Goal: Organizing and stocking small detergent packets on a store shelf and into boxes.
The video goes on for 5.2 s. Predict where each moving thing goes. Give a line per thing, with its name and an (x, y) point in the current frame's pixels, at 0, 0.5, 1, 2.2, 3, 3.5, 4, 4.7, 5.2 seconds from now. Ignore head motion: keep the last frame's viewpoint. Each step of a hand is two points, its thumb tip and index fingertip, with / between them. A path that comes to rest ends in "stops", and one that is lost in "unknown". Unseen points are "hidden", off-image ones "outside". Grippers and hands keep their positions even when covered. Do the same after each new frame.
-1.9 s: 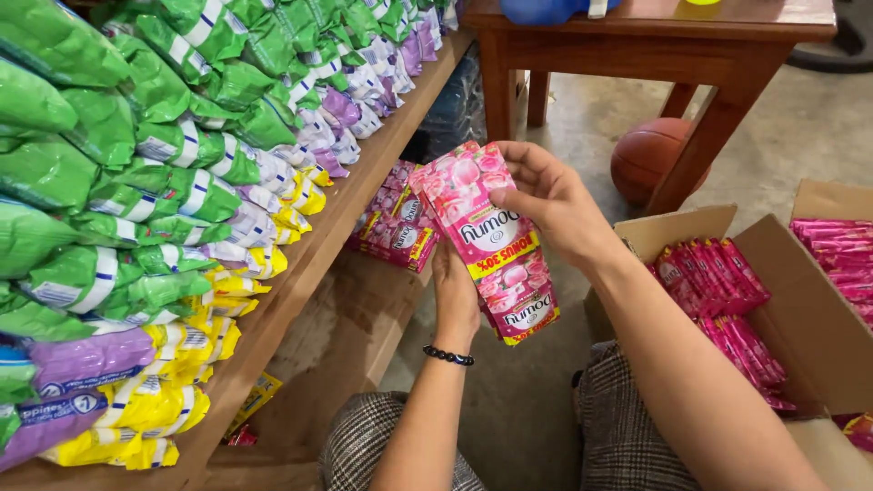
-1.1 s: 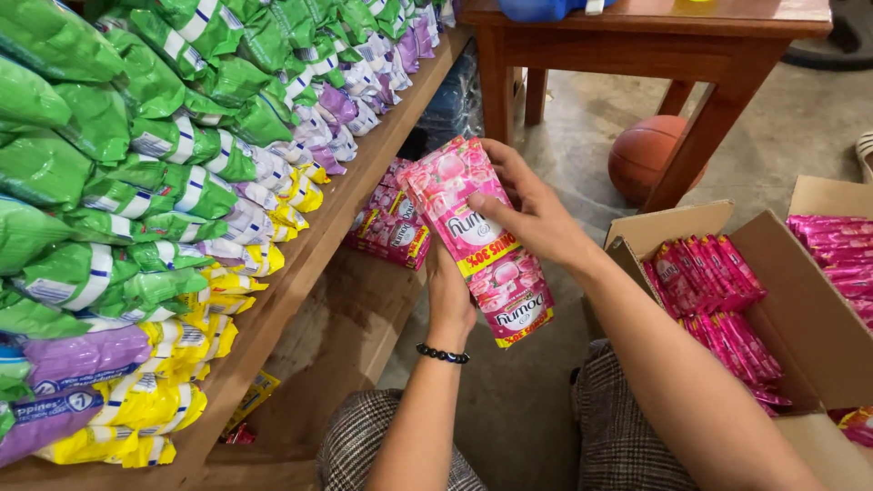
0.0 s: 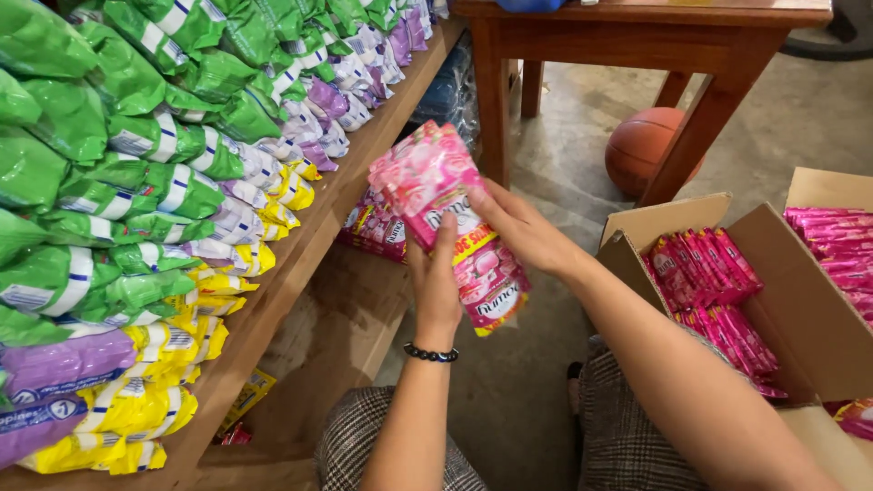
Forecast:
stack of pink Downy sachets: (454, 229) (472, 237) (471, 235) (476, 222) (505, 235) (491, 225) (489, 225) (500, 223) (491, 216)
left hand: (441, 219)/(436, 194) (480, 226)/(425, 194) (466, 224)/(439, 197) (491, 223)/(458, 186) (467, 210)/(470, 190) (457, 207)/(458, 182) (448, 207)/(456, 173) (457, 204)/(461, 167) (454, 204)/(459, 172)
right hand: (475, 197)/(459, 180) (483, 198)/(460, 208) (483, 194)/(464, 209) (499, 174)/(479, 189) (502, 191)/(488, 191) (492, 181)/(476, 181) (494, 179)/(474, 177) (506, 171)/(489, 176) (498, 172)/(477, 173)

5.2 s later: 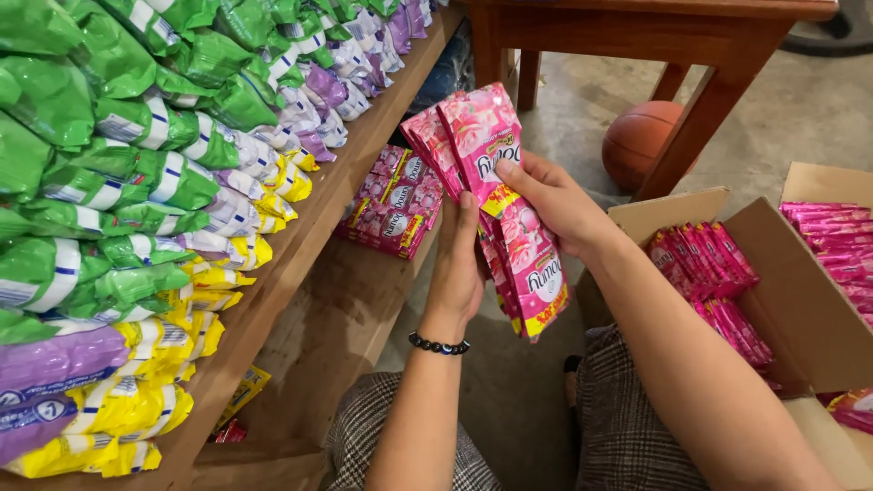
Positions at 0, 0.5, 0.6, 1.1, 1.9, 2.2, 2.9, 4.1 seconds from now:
stack of pink Downy sachets: (496, 209) (493, 208) (498, 212) (504, 210) (491, 210) (493, 216) (489, 226) (463, 215)
left hand: (461, 196)/(464, 163) (483, 201)/(465, 162) (479, 198)/(467, 164) (466, 198)/(476, 171) (483, 207)/(472, 173) (480, 205)/(473, 174) (479, 206)/(473, 177) (452, 207)/(433, 175)
right hand: (505, 163)/(482, 165) (503, 163)/(481, 162) (505, 164)/(483, 163) (505, 167)/(489, 170) (492, 176)/(485, 169) (493, 176)/(482, 169) (493, 183)/(479, 183) (498, 256)/(484, 211)

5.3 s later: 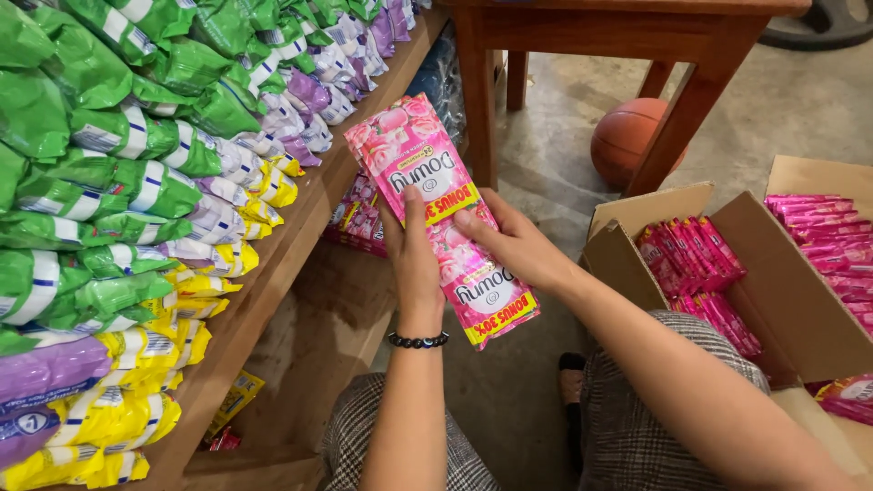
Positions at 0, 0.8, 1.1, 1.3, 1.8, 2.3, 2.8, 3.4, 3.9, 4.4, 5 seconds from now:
stack of pink Downy sachets: (445, 218) (460, 218) (480, 211) (480, 209) (488, 203) (489, 205) (490, 204) (505, 186) (502, 189) (451, 208) (468, 238)
left hand: (409, 190)/(399, 168) (385, 201)/(421, 174) (396, 197)/(417, 165) (410, 197)/(431, 166) (418, 199)/(435, 171) (418, 199)/(433, 170) (417, 200)/(430, 171) (430, 192)/(438, 151) (430, 192)/(438, 149) (433, 191)/(428, 170) (434, 210)/(437, 200)
right hand: (460, 216)/(453, 205) (471, 199)/(458, 198) (494, 183)/(471, 183) (494, 178)/(470, 180) (504, 167)/(478, 173) (505, 167)/(480, 175) (510, 167)/(484, 182) (531, 153)/(499, 179) (529, 159)/(497, 179) (471, 209)/(479, 167) (471, 250)/(490, 193)

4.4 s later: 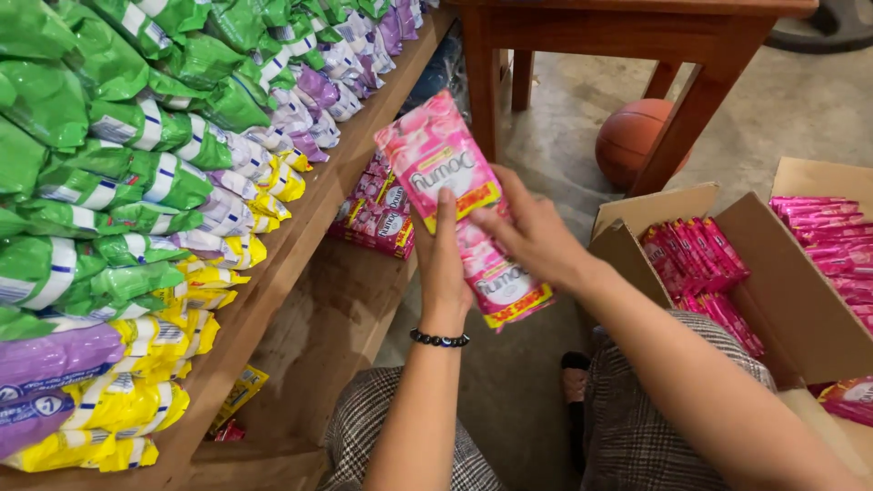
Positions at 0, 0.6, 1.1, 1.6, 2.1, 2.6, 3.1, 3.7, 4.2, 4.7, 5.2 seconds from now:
stack of pink Downy sachets: (461, 210) (477, 239) (488, 253) (479, 239) (475, 209) (494, 211) (509, 228) (502, 250) (502, 255) (497, 255) (440, 277)
left hand: (444, 193)/(438, 171) (443, 211)/(446, 201) (446, 218)/(471, 213) (438, 206)/(455, 197) (478, 211)/(435, 182) (491, 216)/(453, 184) (448, 207)/(466, 169) (484, 217)/(469, 199) (469, 213)/(466, 200) (466, 218)/(453, 202) (406, 259)/(425, 247)
right hand: (481, 211)/(489, 170) (479, 252)/(499, 196) (485, 260)/(503, 211) (483, 245)/(490, 202) (501, 201)/(493, 187) (512, 191)/(499, 180) (527, 179)/(492, 209) (505, 203)/(503, 212) (501, 209)/(500, 212) (502, 211)/(499, 207) (477, 285)/(481, 271)

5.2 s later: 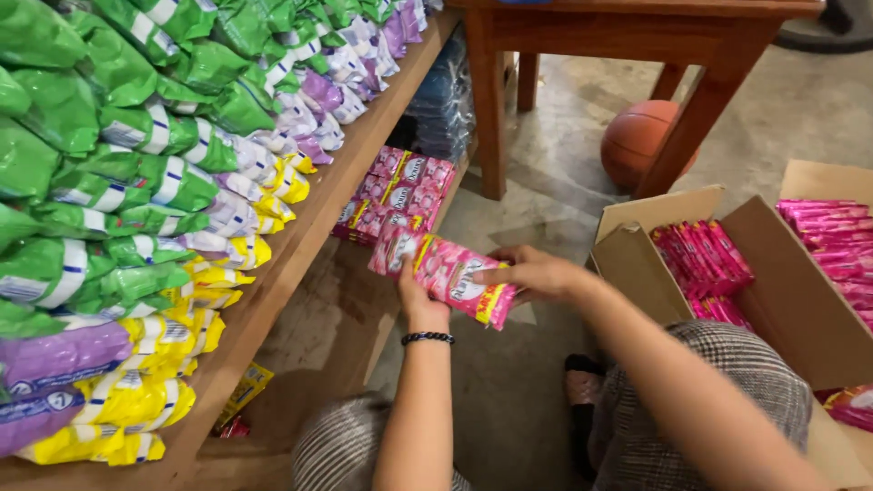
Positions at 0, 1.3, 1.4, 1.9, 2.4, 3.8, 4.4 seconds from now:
stack of pink Downy sachets: (441, 271) (371, 276) (372, 275) (372, 268) (373, 268) (358, 254) (358, 254)
left hand: (407, 255)/(426, 243) (345, 277)/(338, 278) (346, 274)/(340, 274) (347, 267)/(343, 271) (341, 266)/(347, 272) (443, 261)/(440, 269) (427, 263)/(432, 275)
right hand: (477, 280)/(481, 266) (395, 287)/(413, 269) (395, 284)/(409, 269) (397, 283)/(408, 267) (399, 284)/(404, 270) (495, 267)/(499, 255) (478, 258)/(479, 242)

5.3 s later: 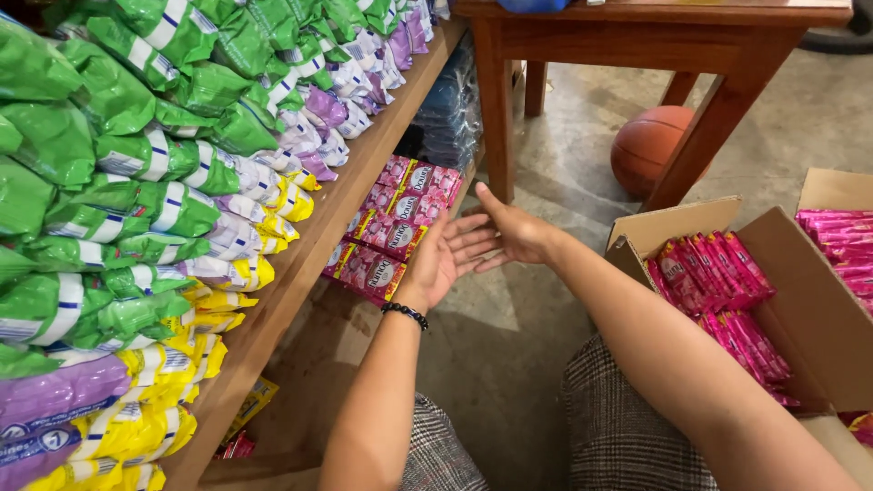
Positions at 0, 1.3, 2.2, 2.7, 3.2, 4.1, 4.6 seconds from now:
left hand: (444, 211)/(486, 219) (479, 300)/(471, 285) (422, 278)/(431, 273) (427, 266)/(436, 269) (418, 269)/(427, 273) (414, 275)/(407, 261) (667, 260)/(660, 230)
right hand: (480, 187)/(463, 221) (476, 298)/(472, 279) (386, 289)/(394, 280) (391, 298)/(401, 282) (398, 296)/(402, 280) (417, 266)/(409, 253) (654, 323)/(677, 294)

